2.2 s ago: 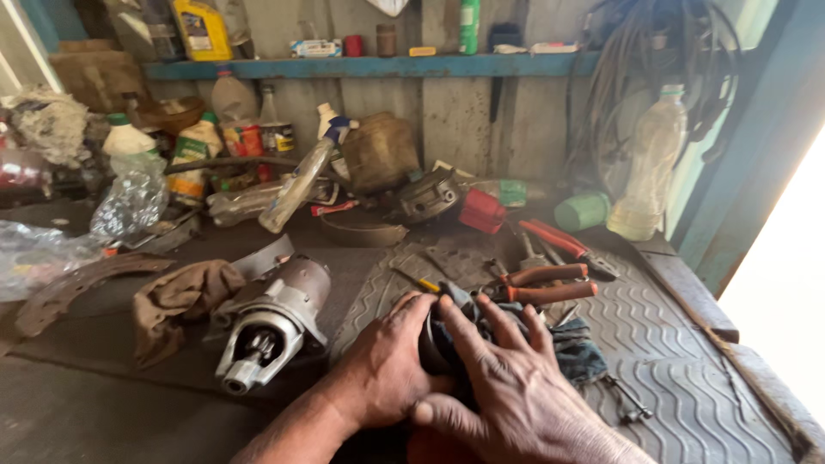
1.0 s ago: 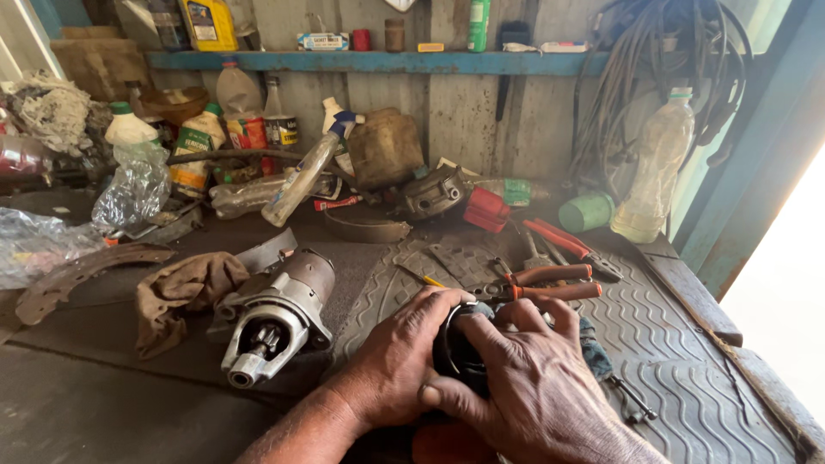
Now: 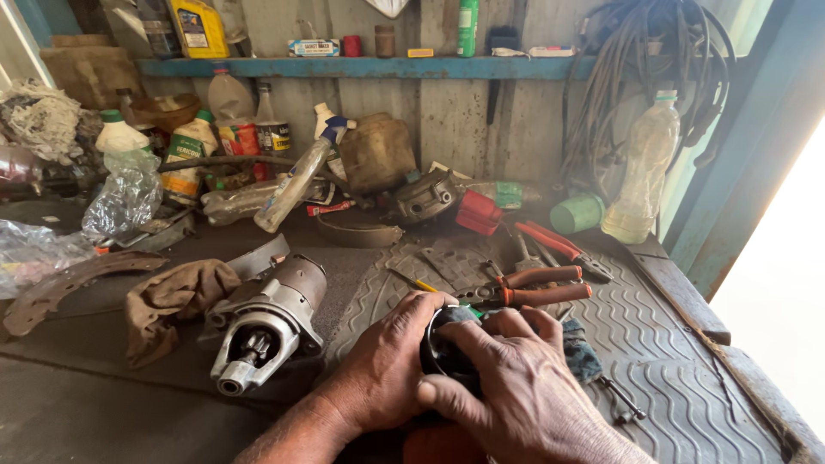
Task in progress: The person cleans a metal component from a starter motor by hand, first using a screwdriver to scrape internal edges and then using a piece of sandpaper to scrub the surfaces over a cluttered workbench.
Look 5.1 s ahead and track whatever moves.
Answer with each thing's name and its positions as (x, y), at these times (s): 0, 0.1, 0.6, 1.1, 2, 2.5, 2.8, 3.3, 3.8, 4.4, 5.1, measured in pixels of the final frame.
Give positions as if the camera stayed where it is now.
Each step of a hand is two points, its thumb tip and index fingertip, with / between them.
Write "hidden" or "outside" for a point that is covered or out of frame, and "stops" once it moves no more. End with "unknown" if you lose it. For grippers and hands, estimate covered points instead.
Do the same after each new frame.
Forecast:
dark blue rag: (567, 351) (567, 349) (542, 320) (522, 358) (563, 354) (565, 354) (566, 353) (573, 355) (573, 355) (573, 352) (603, 316)
left hand: (461, 375)/(451, 300) (460, 378)/(453, 298) (457, 397)/(452, 304) (454, 405)/(460, 311) (447, 395)/(455, 306) (450, 393)/(461, 303) (450, 393)/(459, 306) (453, 399)/(460, 304) (456, 397)/(459, 301) (454, 396)/(457, 300) (458, 403)/(462, 300)
right hand: (423, 393)/(446, 335) (431, 388)/(449, 341) (592, 281)/(583, 260) (526, 339)/(508, 325) (466, 417)/(431, 372) (472, 413)/(434, 364) (467, 400)/(444, 369) (474, 398)/(443, 371) (474, 400)/(443, 373) (473, 395)/(439, 364) (656, 269)/(642, 254)

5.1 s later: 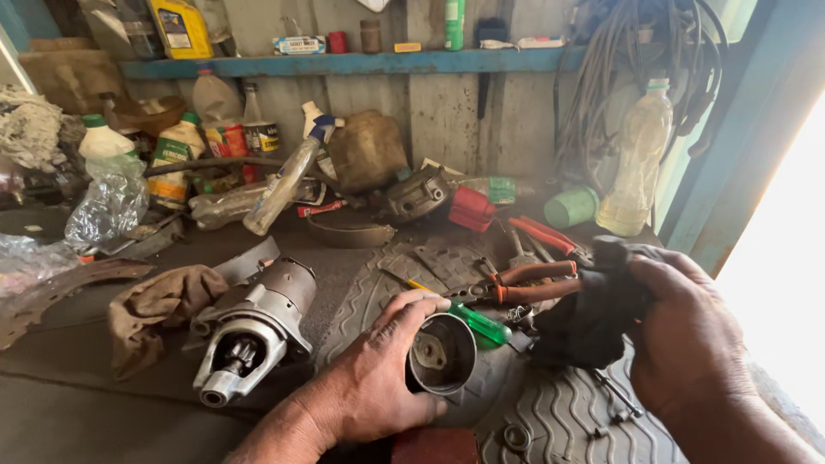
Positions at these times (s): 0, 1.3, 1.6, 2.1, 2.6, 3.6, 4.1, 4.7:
round metal starter end cap: (441, 353) (422, 356) (427, 352) (405, 320) (422, 352) (405, 319) (417, 332) (422, 335)
dark blue rag: (590, 313) (564, 331) (564, 333) (547, 331) (547, 327) (557, 333) (538, 337) (521, 373)
left hand: (444, 407)/(446, 301) (401, 389)/(439, 306) (435, 399)/(441, 298) (443, 357)/(403, 278) (450, 408)/(446, 315) (368, 264)/(427, 306) (392, 269)/(446, 317) (399, 278)/(454, 319)
right hand: (642, 263)/(627, 249) (576, 292)/(558, 277) (571, 298)/(552, 281) (566, 300)/(553, 284) (566, 299)/(547, 280) (576, 285)/(555, 278) (536, 321)/(530, 294) (435, 414)/(406, 352)

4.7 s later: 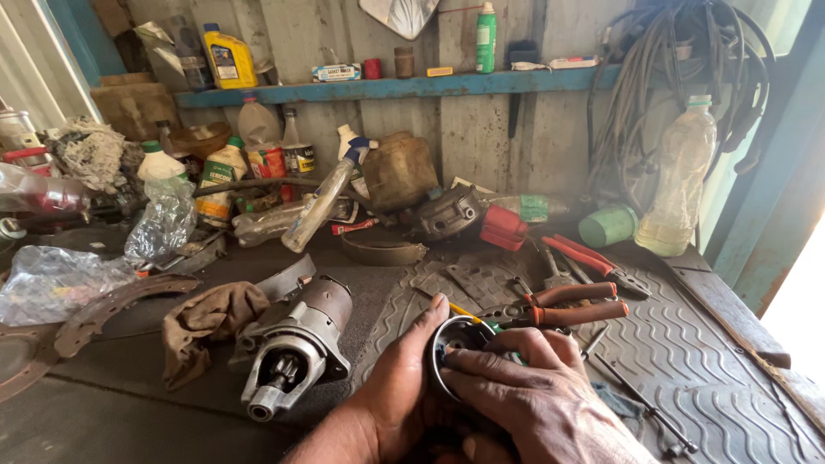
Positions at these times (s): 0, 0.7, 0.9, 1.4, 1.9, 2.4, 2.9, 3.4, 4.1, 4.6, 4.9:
round metal starter end cap: (462, 356) (463, 355) (463, 354) (470, 359) (415, 309) (485, 366) (454, 341) (444, 339) (470, 357) (475, 364) (474, 367)
dark blue rag: (567, 400) (569, 406) (569, 407) (571, 412) (498, 455) stops
long thin metal rod tool: (642, 401) (642, 401) (642, 401) (642, 401) (642, 401) (642, 401) (647, 400) (651, 400) (508, 363) (511, 367) (513, 370)
left hand: (437, 297)/(494, 340) (437, 300)/(489, 337) (437, 299)/(485, 339) (447, 299)/(487, 340) (370, 268)/(428, 289) (452, 313)/(475, 306) (425, 289)/(468, 322) (411, 286)/(464, 322) (435, 301)/(481, 323) (452, 306)/(485, 348) (459, 313)/(481, 351)
right hand: (477, 439)/(446, 373) (498, 443)/(450, 359) (484, 455)/(446, 367) (490, 438)/(457, 356) outside/(452, 457) outside (552, 345)/(554, 322) (623, 388)/(639, 381) (506, 367)/(514, 350) (494, 372)/(499, 356) (492, 372)/(499, 357)

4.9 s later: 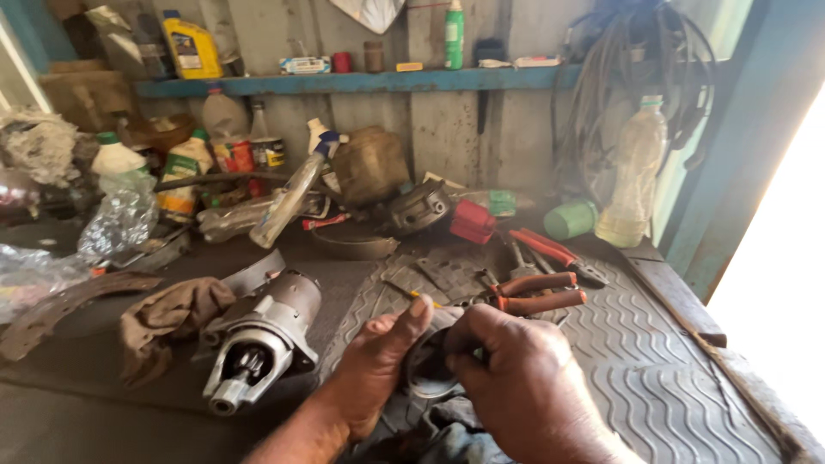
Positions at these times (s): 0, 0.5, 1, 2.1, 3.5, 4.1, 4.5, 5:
round metal starter end cap: (436, 353) (433, 352) (420, 336) (435, 336) (451, 366) (470, 378) stops
long thin metal rod tool: (469, 353) (466, 354) (456, 337) (460, 343) (557, 305) (504, 321) (503, 336) (482, 345)
left hand: (421, 302)/(443, 338) (411, 298)/(452, 327) (392, 278)/(425, 307) (401, 296)/(405, 281) (469, 419)/(437, 284) (476, 423)/(445, 287) (475, 423)/(451, 282) (472, 422)/(454, 281)
right hand: (452, 358)/(459, 343) (454, 358)/(458, 344) (452, 376)/(448, 338) (465, 339)/(452, 350) (544, 299)/(529, 293) (522, 308)/(503, 295) (518, 319)/(501, 305) (480, 348)/(480, 331)

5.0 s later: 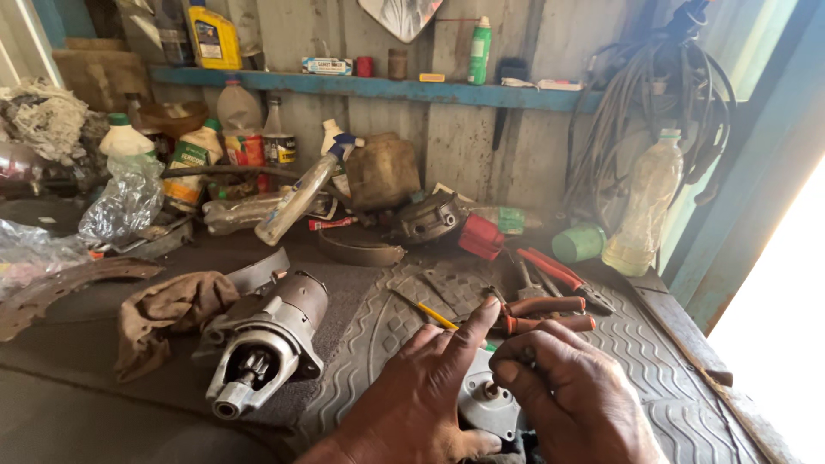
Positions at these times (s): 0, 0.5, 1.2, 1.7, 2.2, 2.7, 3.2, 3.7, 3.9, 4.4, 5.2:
long thin metal rod tool: (513, 370) (511, 373) (504, 366) (498, 369) (493, 369) (504, 372) (503, 368) (502, 366) (496, 368) (491, 363) (573, 323)
left hand: (490, 448)/(485, 298) (487, 448)/(480, 298) (497, 439)/(451, 292) (487, 436)/(454, 301) (502, 451)/(461, 295) (502, 447)/(462, 303) (492, 442)/(459, 296) (473, 414)/(455, 294) (471, 413)/(455, 292) (495, 441)/(456, 298) (459, 417)/(450, 293)
right hand: (504, 371)/(504, 353) (508, 370)/(506, 348) (504, 369)/(506, 351) (507, 365)/(509, 350) (492, 361)/(499, 346) (493, 362)/(504, 342) (496, 350)/(505, 337) (500, 350)/(504, 345) (494, 349)/(497, 341) (487, 356)/(491, 342) (491, 360)/(496, 343)

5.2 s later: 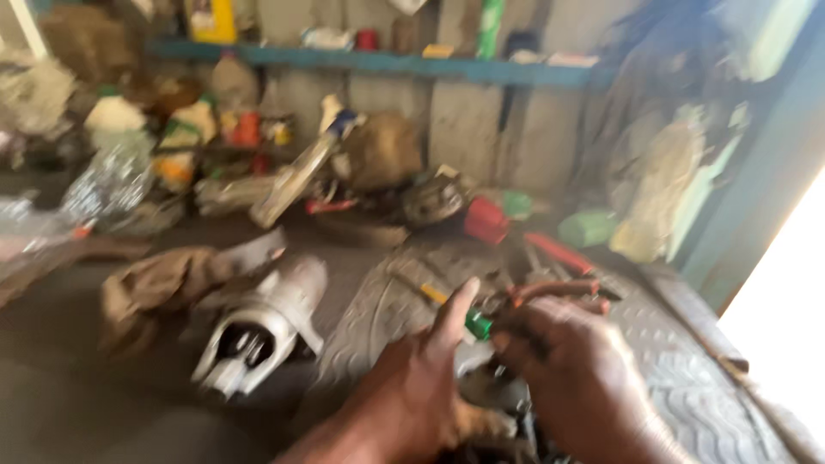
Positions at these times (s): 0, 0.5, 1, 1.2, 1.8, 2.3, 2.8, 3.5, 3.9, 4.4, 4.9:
round metal starter end cap: (491, 385) (459, 327) (426, 325) (427, 324) (468, 340) (474, 348) (449, 345) (456, 362) stops
dark blue rag: (509, 449) (509, 449) (509, 449) (591, 411) (591, 333) (520, 373) (663, 402) (682, 388) stops
long thin metal rod tool: (597, 300) (645, 277) (606, 347) (606, 347) hidden hidden hidden hidden hidden hidden hidden
reddish-brown sandpaper piece: hidden hidden hidden hidden hidden outside outside (506, 342) (513, 338) (523, 355) (512, 325)
left hand: (470, 399)/(461, 269) (473, 379)/(424, 236) (452, 374)/(401, 248) (448, 372)/(399, 244) (471, 398)/(438, 242) (489, 412)/(463, 247) (462, 370)/(421, 244) (452, 303)/(459, 285) (475, 331)/(479, 327) (488, 368)/(488, 348) (488, 334)/(476, 347)
right hand: (505, 340)/(510, 322) (659, 286)/(651, 276) (589, 353)/(566, 314) (484, 435)/(450, 418) (581, 311)/(560, 277) (518, 332)/(523, 314) (648, 320)/(637, 309) (518, 352)/(497, 338) (512, 352)/(498, 340) (510, 371)/(498, 357) (506, 358)/(502, 318)

